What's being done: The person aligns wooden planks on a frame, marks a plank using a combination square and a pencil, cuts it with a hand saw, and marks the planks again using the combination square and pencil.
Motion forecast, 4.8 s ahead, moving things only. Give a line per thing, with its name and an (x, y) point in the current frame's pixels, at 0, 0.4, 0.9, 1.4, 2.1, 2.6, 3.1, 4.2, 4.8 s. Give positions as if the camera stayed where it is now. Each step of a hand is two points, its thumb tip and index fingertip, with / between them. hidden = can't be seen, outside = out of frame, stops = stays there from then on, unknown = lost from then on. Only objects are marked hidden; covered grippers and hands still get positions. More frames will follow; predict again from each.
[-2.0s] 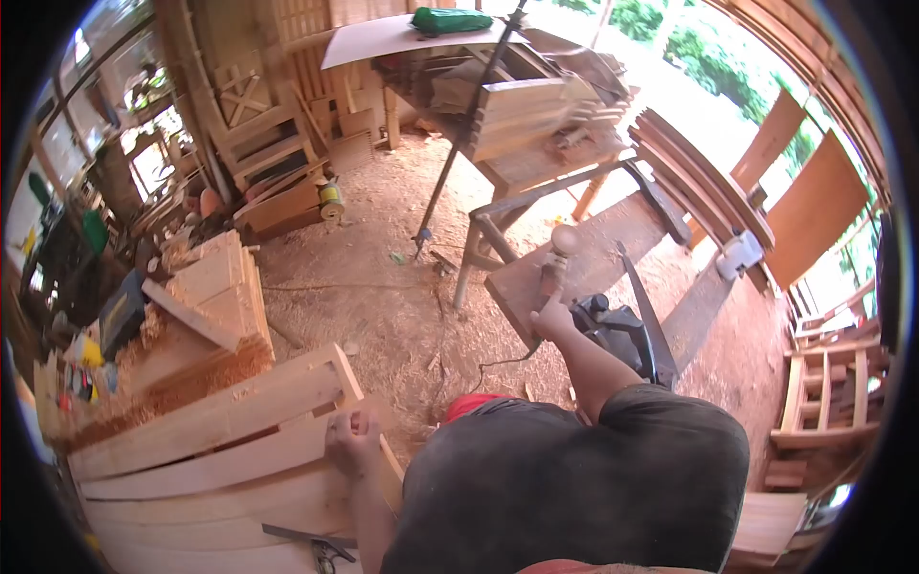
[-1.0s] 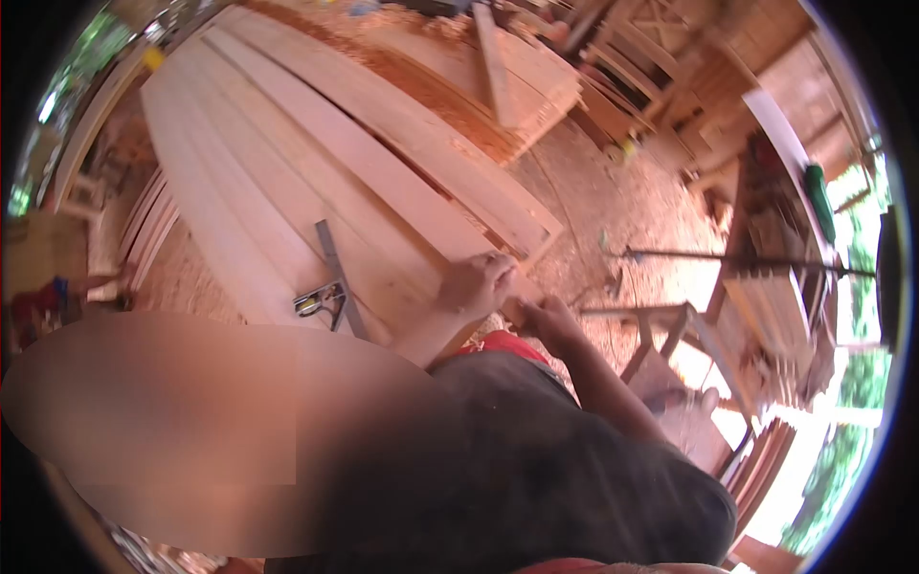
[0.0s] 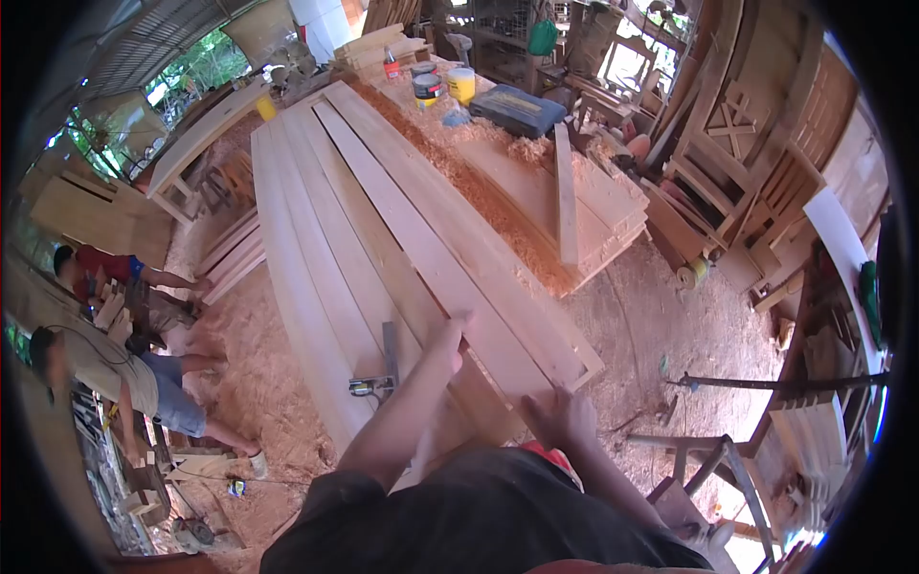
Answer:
long wooden plank with dark end: (424, 237) (414, 225) (410, 230) (465, 261) (475, 265) (483, 258) (455, 227) (470, 254) (469, 254)
long pale wooden plank: hidden hidden (387, 251) (387, 251) (442, 275) (442, 269) (417, 247) (431, 270) (433, 270)
short yellow pencil: hidden hidden hidden hidden hidden hidden hidden (500, 333) (533, 377)
left hand: (471, 314)/(469, 310) (445, 276)/(445, 274) (444, 319)/(444, 319) (433, 341)/(432, 341) (526, 372)/(526, 357) (515, 353)/(514, 341) (508, 346)/(504, 330) (504, 341)/(503, 327) (515, 365)/(522, 354)
right hand: (525, 399)/(554, 389) (498, 366)/(533, 371) (500, 352)/(531, 356) (540, 362)/(538, 343) (575, 352)/(581, 345) (564, 379)/(583, 347) (552, 389)/(572, 346) (553, 395)/(570, 344) (538, 411)/(538, 387)

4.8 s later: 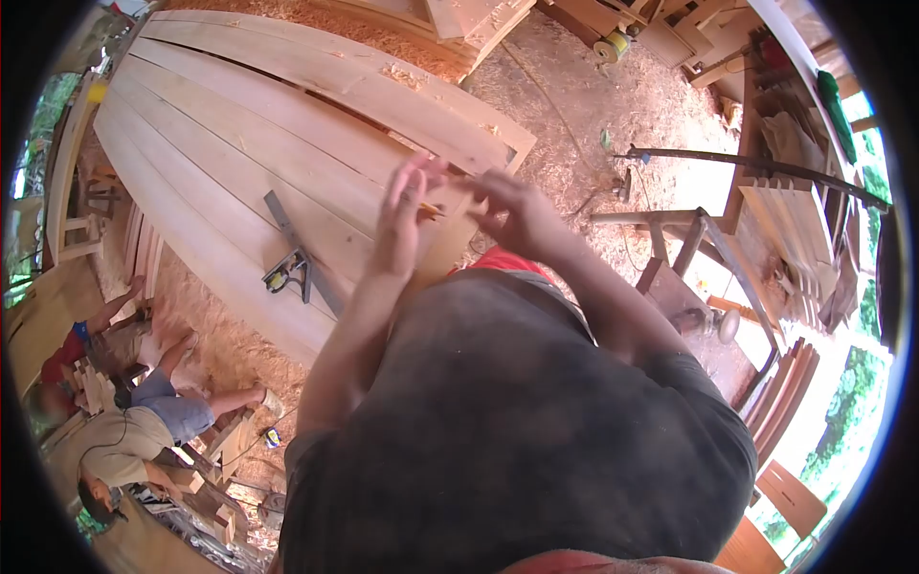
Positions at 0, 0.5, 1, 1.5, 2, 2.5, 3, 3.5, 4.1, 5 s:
long wooden plank with dark end: (323, 75) (323, 75) (323, 75) (323, 75) (323, 75) (338, 80) stops
metal combination square: (294, 264) (294, 264) (300, 270) (446, 192) (455, 193) (457, 191) (460, 189) stops
short yellow pencil: (448, 177) (471, 187) (534, 176) (519, 210) (551, 219) (550, 219) (540, 222) (531, 191) (514, 149) (476, 198)
left hand: (414, 169)/(425, 154) (376, 246)/(341, 193) (302, 283)/(290, 253) (434, 206)/(449, 170) (414, 207)/(457, 166) (411, 193)/(479, 169) (424, 180)/(482, 164) stops
right hand: (472, 216)/(459, 187) (474, 213)/(464, 198) (529, 209)/(528, 182) (510, 244)/(511, 218) (538, 248)/(543, 226) (536, 247)/(542, 223) (528, 220)/(528, 206) (522, 177)/(518, 189) (515, 158)/(517, 157) (482, 202)/(477, 187)

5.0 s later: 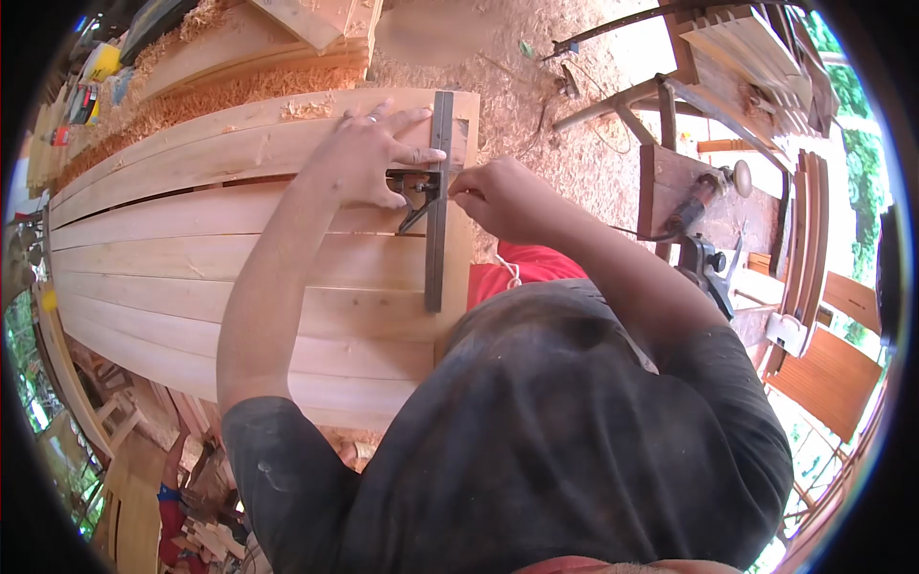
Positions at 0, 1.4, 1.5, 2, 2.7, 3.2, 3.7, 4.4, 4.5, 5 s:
long wooden plank with dark end: (241, 155) hidden hidden (168, 558) (290, 411) outside outside stops
metal combination square: (429, 195) (294, 413) (294, 413) (294, 413) (320, 367) (301, 384) (316, 378) (296, 362) (293, 359) (281, 349)
short yellow pencil: (454, 192) hidden hidden hidden hidden (535, 312) (601, 373) (582, 418) (586, 408) (581, 445)
hand saw: (735, 261) (735, 261) (735, 261) (735, 261) (735, 261) (735, 261) (735, 261) (735, 261) (735, 261) (699, 329)
left hand: (389, 198)/(438, 160) (225, 282)/(237, 260) (204, 245)/(224, 223) (317, 243)/(312, 233) (344, 336)/(297, 322) (303, 378)/(278, 365) (320, 381)/(296, 372) (566, 432)/(595, 426) (576, 422)/(597, 411) (599, 422)/(603, 422)
right hand: (462, 194)/(447, 179) (456, 280)/(433, 201) (455, 292)/(436, 215) (563, 296)/(552, 229) (530, 308)/(524, 244) (525, 365)/(527, 314) (576, 394)/(591, 371) (586, 432)/(585, 417) (642, 415)/(653, 402) (674, 394)/(693, 378)

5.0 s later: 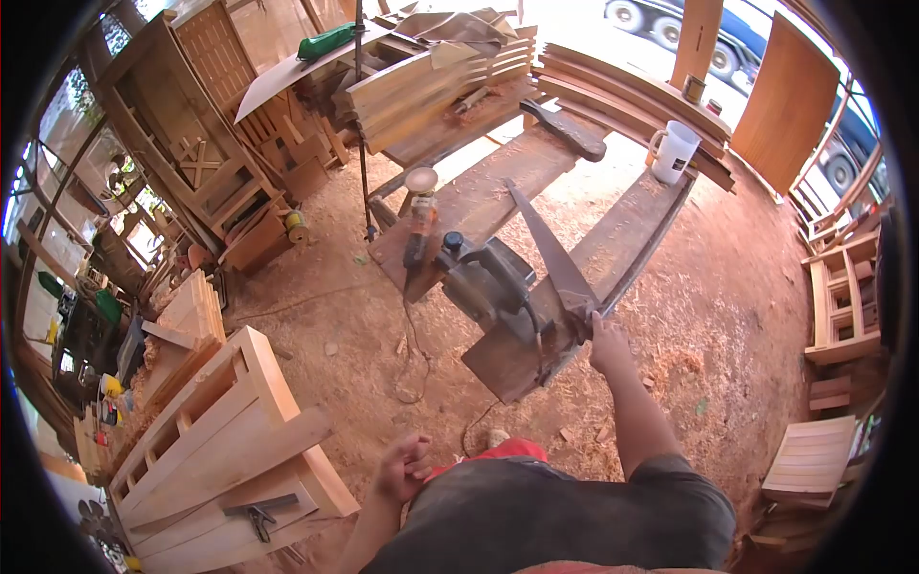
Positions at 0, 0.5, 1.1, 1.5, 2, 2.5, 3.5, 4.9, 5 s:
long wooden plank with dark end: (215, 476) (215, 476) (188, 496) (205, 516) (225, 525) (229, 520) (228, 512) (225, 524) (230, 522)
short yellow pencil: (421, 471) (303, 431) hidden hidden hidden hidden hidden hidden hidden
hand saw: (569, 280) (589, 281) (364, 477) (369, 498) (385, 538) (347, 466) (371, 521) (345, 460) (381, 519)
left hand: (409, 439)/(425, 438) (323, 426)/(313, 415) (308, 406)/(310, 407) (307, 404)/(311, 405) stops
right hand: (601, 345)/(600, 313) (578, 349)/(583, 342) (366, 540)/(377, 517) (369, 552)/(379, 526) outside/(403, 564) (346, 531)/(354, 505) (377, 572)/(385, 546) (347, 521)/(351, 503) (388, 571)/(391, 547)

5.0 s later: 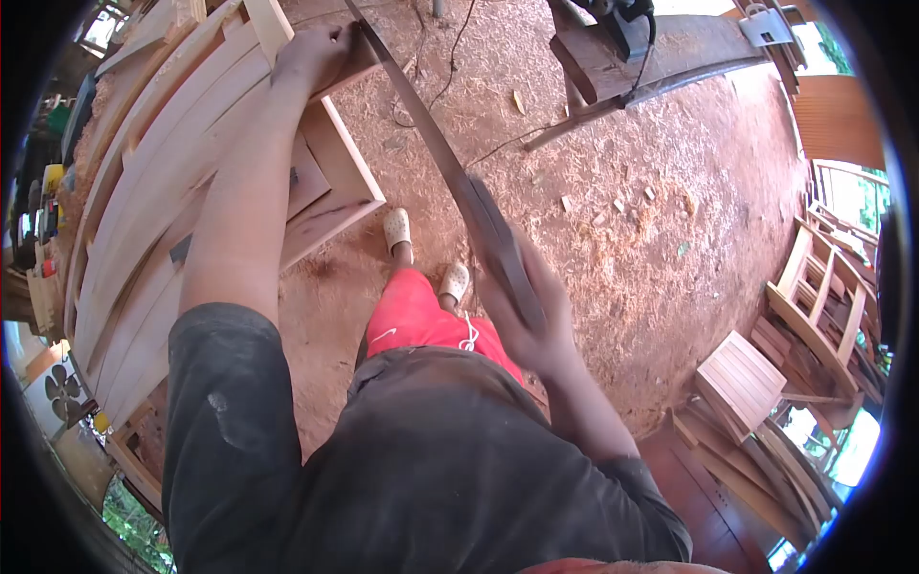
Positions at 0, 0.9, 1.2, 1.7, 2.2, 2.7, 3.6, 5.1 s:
long wooden plank with dark end: (169, 194) (179, 180) (175, 188) (179, 182) (186, 173) (179, 178) (186, 170) (190, 163)
hand saw: (462, 187) (466, 199) (380, 26) (382, 48) (473, 228) (449, 179) (472, 228) (382, 27)
right hand: (485, 283)/(494, 231) (485, 299)/(494, 237) (390, 94)/(397, 68) (398, 125)/(411, 88) (502, 340)/(513, 275) (469, 278)/(484, 219) (500, 333)/(509, 271) (391, 90)/(397, 70)

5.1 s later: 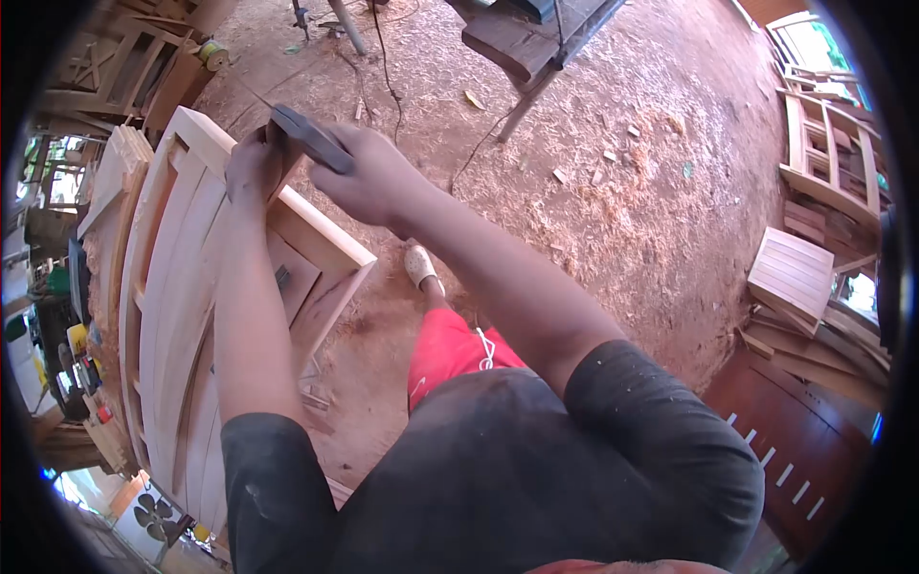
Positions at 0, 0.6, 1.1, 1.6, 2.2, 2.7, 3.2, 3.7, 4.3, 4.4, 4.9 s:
long wooden plank with dark end: (194, 294) (194, 289) (193, 302) (191, 310) (190, 314) (172, 325) (174, 334) (190, 316) (190, 307) (192, 295) (190, 304)
hand saw: (287, 121) (348, 177) (474, 290) (378, 205) (282, 122) (496, 323) (332, 172) (384, 204) (476, 289) (431, 249) (466, 283)
left hand: (274, 116)/(274, 132) (274, 116)/(273, 134) (272, 118)/(271, 135) (271, 116)/(266, 133) (290, 142)/(273, 145) (271, 120)/(272, 140) stops
right hand: (321, 174)/(321, 150) (399, 242)/(386, 201) (531, 364)/(520, 311) (430, 279)/(418, 235) (325, 181)/(317, 145) (527, 376)/(517, 323) (370, 239)/(368, 180) (427, 262)/(414, 219) (528, 356)/(519, 306) (470, 305)/(458, 257) (509, 344)/(496, 298)

